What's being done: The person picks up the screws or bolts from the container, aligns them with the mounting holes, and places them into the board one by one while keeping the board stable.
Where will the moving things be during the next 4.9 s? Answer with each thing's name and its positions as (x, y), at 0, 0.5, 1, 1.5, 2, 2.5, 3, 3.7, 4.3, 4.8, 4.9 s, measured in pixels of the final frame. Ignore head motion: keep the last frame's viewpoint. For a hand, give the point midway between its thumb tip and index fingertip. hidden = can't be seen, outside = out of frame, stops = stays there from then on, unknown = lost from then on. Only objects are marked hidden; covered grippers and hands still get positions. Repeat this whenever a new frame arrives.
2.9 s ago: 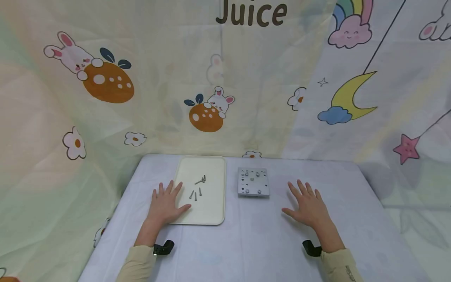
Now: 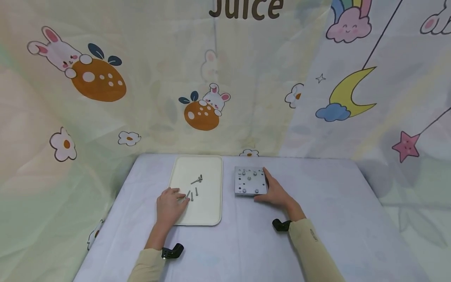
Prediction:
long silver screw: (187, 194) (188, 193) (199, 187) (226, 181) (240, 183) (240, 185) stops
left hand: (187, 198) (186, 196) (200, 188) (226, 181) (240, 183) (241, 185) (242, 186) (194, 198) (192, 199) (189, 197) (189, 196)

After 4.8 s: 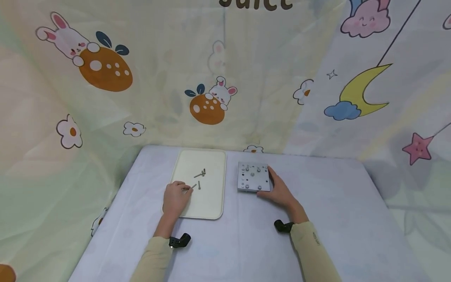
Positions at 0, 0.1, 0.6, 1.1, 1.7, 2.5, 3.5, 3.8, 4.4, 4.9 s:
long silver screw: (192, 187) (192, 187) (204, 179) (229, 172) (248, 174) (248, 177) (248, 182) stops
left hand: (191, 191) (192, 190) (204, 182) (228, 174) (248, 174) (252, 177) (203, 187) (199, 192) stops

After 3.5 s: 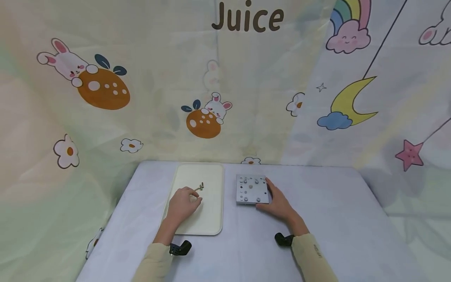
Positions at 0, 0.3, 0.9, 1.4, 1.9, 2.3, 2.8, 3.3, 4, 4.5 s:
long silver screw: (198, 199) (198, 199) (197, 199) (199, 201) (220, 193) (235, 180) (244, 184) (242, 187) stops
left hand: (201, 200) (197, 205) (196, 204) (198, 203) (220, 192) (235, 181) (245, 181) (243, 186) (244, 188) (224, 185)

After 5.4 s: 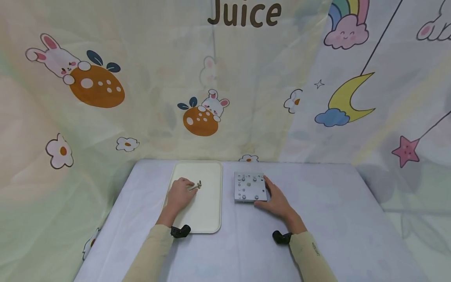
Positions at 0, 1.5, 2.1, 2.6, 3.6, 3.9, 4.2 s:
long silver screw: (193, 187) (213, 180) (236, 173) (240, 177) stops
left hand: (197, 188) (213, 180) (237, 171) (240, 173) (217, 179) (200, 187) (197, 190)

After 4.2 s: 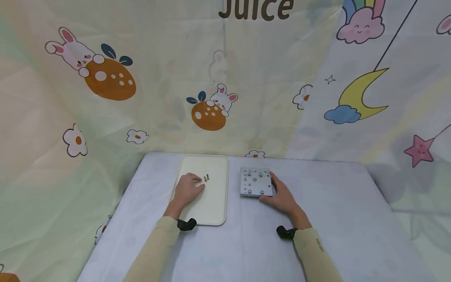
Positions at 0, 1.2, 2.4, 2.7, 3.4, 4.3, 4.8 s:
short dark screw: (205, 179) (206, 175) (249, 165) (255, 167) stops
left hand: (204, 184) (207, 177) (251, 165) (257, 166) (259, 169) (259, 169) (238, 167)

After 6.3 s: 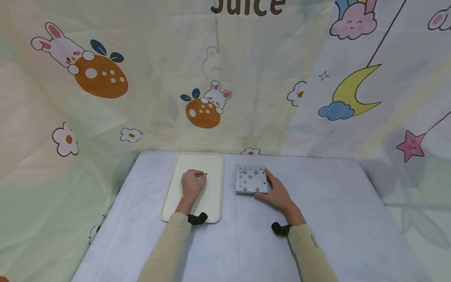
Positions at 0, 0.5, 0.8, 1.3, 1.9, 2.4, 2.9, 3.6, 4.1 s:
short dark screw: (204, 174) (220, 169) (231, 165) (251, 163) (264, 165) (264, 168) (263, 169) stops
left hand: (205, 175) (220, 171) (231, 166) (252, 163) (265, 164) (265, 167) (264, 167) (260, 165) (235, 171)

